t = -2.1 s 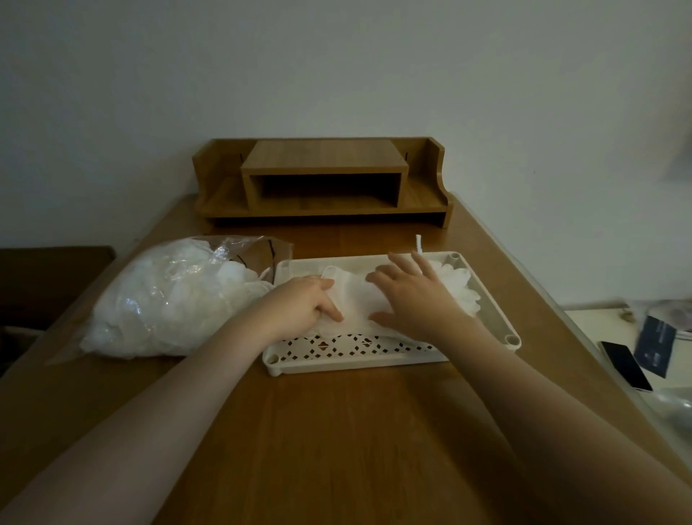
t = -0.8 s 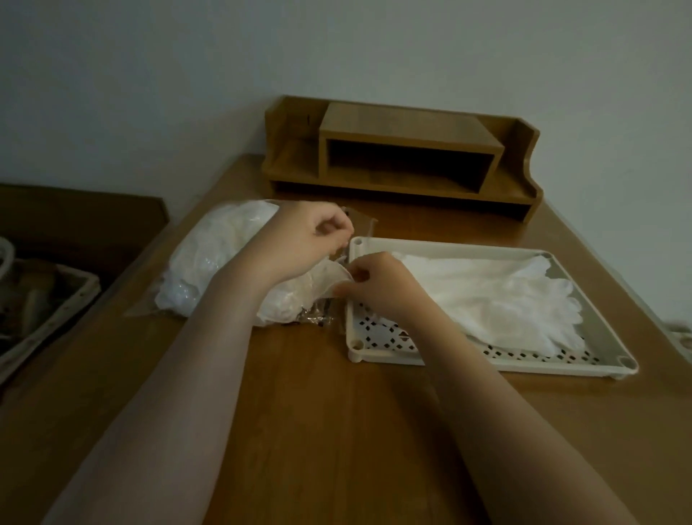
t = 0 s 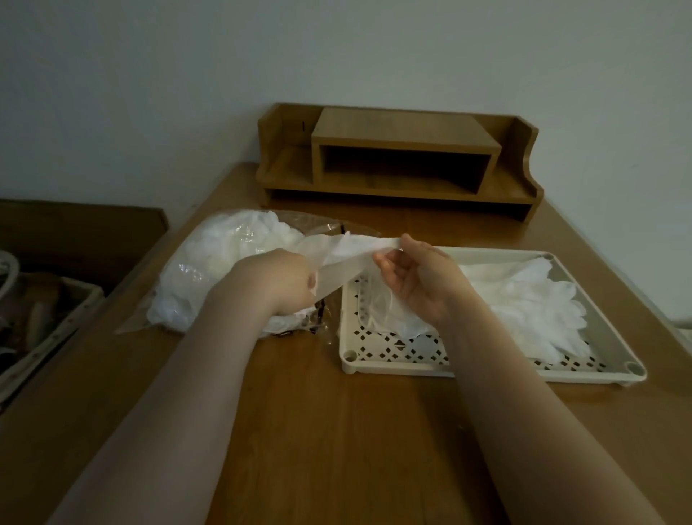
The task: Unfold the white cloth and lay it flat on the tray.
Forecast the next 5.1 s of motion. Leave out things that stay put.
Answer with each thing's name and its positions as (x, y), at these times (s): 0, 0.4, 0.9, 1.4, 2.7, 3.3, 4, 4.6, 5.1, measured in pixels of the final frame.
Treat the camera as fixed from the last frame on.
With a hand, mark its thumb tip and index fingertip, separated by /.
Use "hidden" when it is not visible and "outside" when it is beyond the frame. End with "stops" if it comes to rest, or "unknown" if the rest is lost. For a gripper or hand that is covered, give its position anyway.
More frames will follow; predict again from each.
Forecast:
white disposable glove: (341, 260) (358, 244) (414, 233) (473, 259) (523, 268) (529, 237) (485, 303) (475, 307) (483, 304)
left hand: (305, 288)/(313, 284) (303, 280)/(291, 288) (453, 197)/(431, 184) (442, 162)/(460, 168) (476, 200)/(506, 191) (467, 208)/(466, 171) (391, 260)/(403, 284) (461, 287)/(469, 264) (445, 297)/(433, 265)
right hand: (401, 236)/(389, 242) (432, 185)/(398, 196) (479, 143)/(439, 162) (448, 233)/(432, 241) (521, 234)/(513, 247) (544, 204)/(539, 211) (498, 309)/(506, 303) (441, 313)/(450, 267) (459, 336)/(502, 267)

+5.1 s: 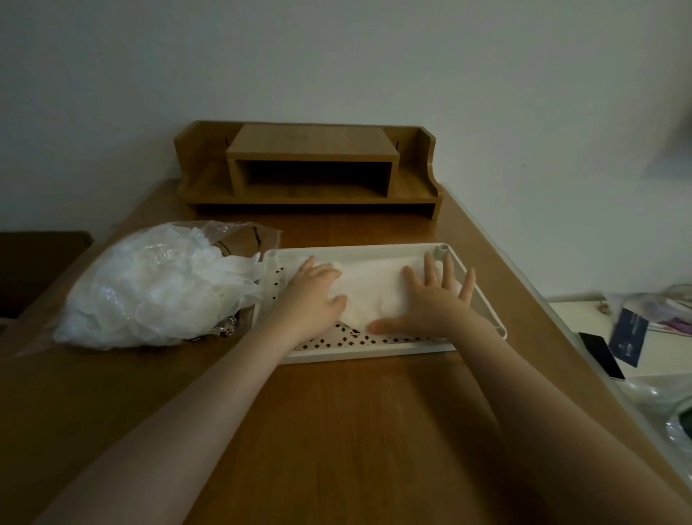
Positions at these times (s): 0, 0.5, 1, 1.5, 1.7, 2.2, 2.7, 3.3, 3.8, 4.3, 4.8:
white disposable glove: hidden hidden (221, 280) (236, 254) (245, 244) (233, 248) (272, 245) (310, 289) (388, 260) (375, 282) (372, 291)
left hand: (350, 290)/(342, 263) (217, 206)/(247, 197) (230, 241)/(249, 255) (257, 253)/(245, 226) (255, 241)/(242, 248) (259, 240)/(252, 241) (244, 223)/(241, 240) (318, 196)/(331, 206) (347, 191)/(362, 200) (318, 242)/(312, 257) (353, 257)/(352, 233)
right hand: (365, 323)/(405, 260) (260, 259)/(244, 249) (252, 241)/(253, 253) (288, 217)/(276, 229) (301, 217)/(288, 220) (262, 223)/(260, 232) (342, 203)/(330, 212) (333, 253)/(333, 270) (440, 257)/(425, 268) (411, 250)/(420, 267) (360, 298)/(360, 265)

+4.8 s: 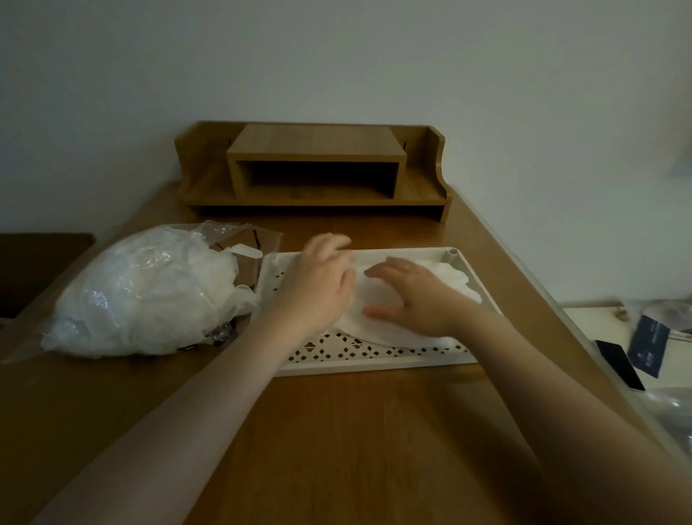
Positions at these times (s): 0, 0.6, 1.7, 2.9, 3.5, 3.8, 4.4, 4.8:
white disposable glove: (373, 300) (360, 306) (338, 313) (338, 313) (338, 313) (338, 313) hidden hidden
white disposable glove: hidden hidden (213, 270) (214, 252) (275, 254) (296, 253) (386, 293) (382, 298)
left hand: (354, 262)/(354, 237) (343, 277)/(343, 256) (182, 211)/(195, 206) (251, 256)/(240, 278) (265, 221)/(285, 221) (269, 235)/(281, 201) (316, 243)/(327, 249) (328, 269)/(320, 258)
right hand: (362, 305)/(363, 269) (355, 286)/(371, 263) (250, 261)/(252, 261) (268, 221)/(264, 214) (353, 191)/(342, 214) (388, 205)/(386, 220) (430, 256)/(430, 261) (425, 243)/(427, 229)

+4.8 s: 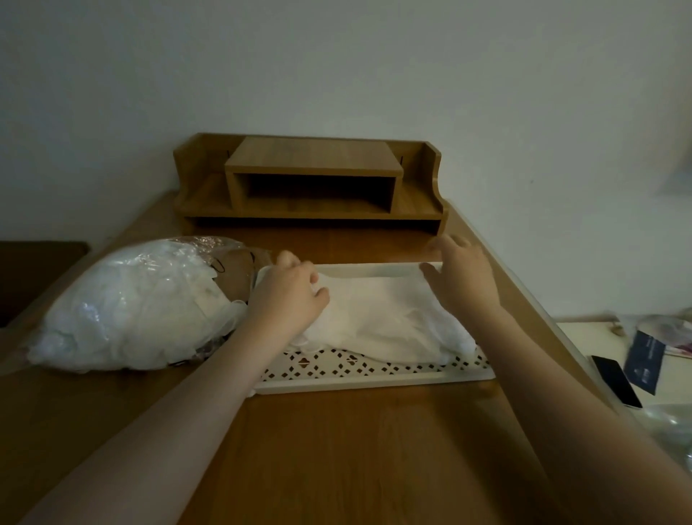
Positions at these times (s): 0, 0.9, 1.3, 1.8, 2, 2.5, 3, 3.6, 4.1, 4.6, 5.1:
white disposable glove: (378, 314) (357, 330) stops
white disposable glove: hidden hidden (232, 318) (247, 305) (257, 279) (272, 277) (277, 276) (341, 260) (379, 248) (379, 293) (393, 304)
left hand: (324, 283)/(316, 272) (305, 269)/(315, 255) (219, 237)/(243, 230) (247, 287)/(241, 287) (255, 290)/(239, 288) (185, 293)/(216, 271) (192, 289)/(238, 266) (229, 254)/(249, 224) (304, 199)/(391, 233) (356, 261)/(368, 257) (352, 272)/(358, 257)
right hand: (422, 259)/(423, 244) (342, 278)/(341, 265) (230, 315)/(230, 301) (247, 278)/(241, 292) (260, 254)/(248, 272) (292, 260)/(285, 265) (269, 273)/(270, 280) (345, 241)/(363, 238) (386, 186)/(332, 228) (350, 297)/(352, 238) (397, 276)/(399, 284)

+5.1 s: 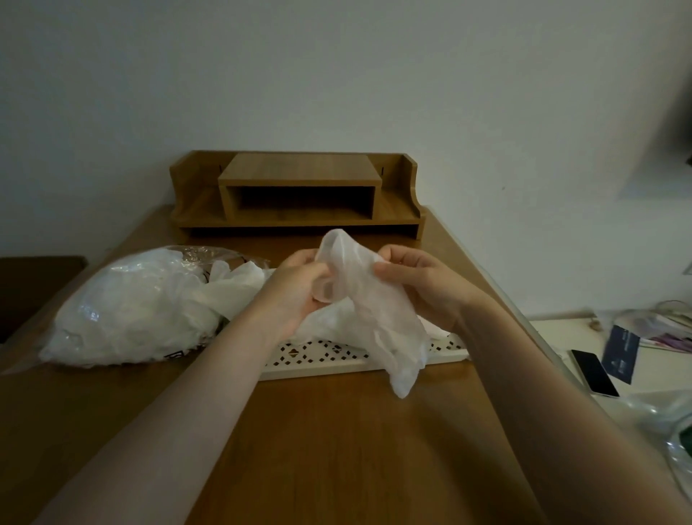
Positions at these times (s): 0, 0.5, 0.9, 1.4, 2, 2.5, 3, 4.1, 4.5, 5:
white disposable glove: (373, 298) (388, 309) (396, 309) (376, 303) (354, 304) (346, 304) stops
white disposable glove: (236, 289) (236, 289) (236, 289) (236, 289) (236, 289) (236, 289) (223, 289) (231, 278) (217, 272) (253, 260)
left hand: (334, 269)/(339, 256) (371, 250)/(364, 262) (342, 270)/(347, 274) (305, 275)/(325, 281) (323, 310)/(308, 286) (245, 240)/(252, 233) (221, 245)/(234, 238) (232, 262)/(242, 242) (232, 260)/(238, 227) (204, 217)/(213, 223)
right hand: (370, 269)/(372, 276) (371, 273)/(347, 264) (393, 291)/(380, 297) (392, 271)/(395, 276) (347, 305)/(343, 274) (300, 266)/(290, 266) (256, 257)/(250, 258) (290, 242)/(279, 247) (244, 244)/(239, 222) (284, 237)/(272, 239)

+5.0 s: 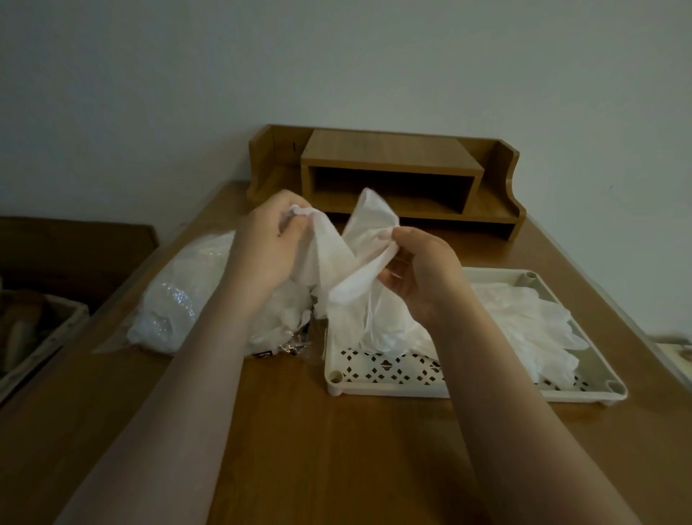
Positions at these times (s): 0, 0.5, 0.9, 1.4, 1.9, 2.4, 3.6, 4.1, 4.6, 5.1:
white disposable glove: (362, 260) (396, 281) (397, 296) (502, 266) (490, 312) (471, 329) (472, 336) stops
white disposable glove: (314, 251) (301, 270) (291, 243) (291, 243) (291, 243) (291, 243) (303, 256) (330, 248) (423, 234) (493, 275)
left hand: (304, 203)/(312, 210) (289, 240)/(286, 235) (399, 242)/(387, 239) (435, 237)/(430, 231) (426, 273)/(431, 275) (403, 329)/(401, 335) (290, 248)/(303, 238) (339, 187)/(352, 180) (376, 169)/(420, 159) (468, 219)/(456, 212)
right hand: (389, 233)/(375, 234) (395, 229)/(385, 233) (390, 260)/(377, 261) (514, 220)/(514, 244) (509, 268)/(484, 254) (505, 325)/(478, 326) (307, 292)/(317, 278) (327, 222)/(351, 210) (451, 233)/(433, 230) (506, 225)/(477, 234)

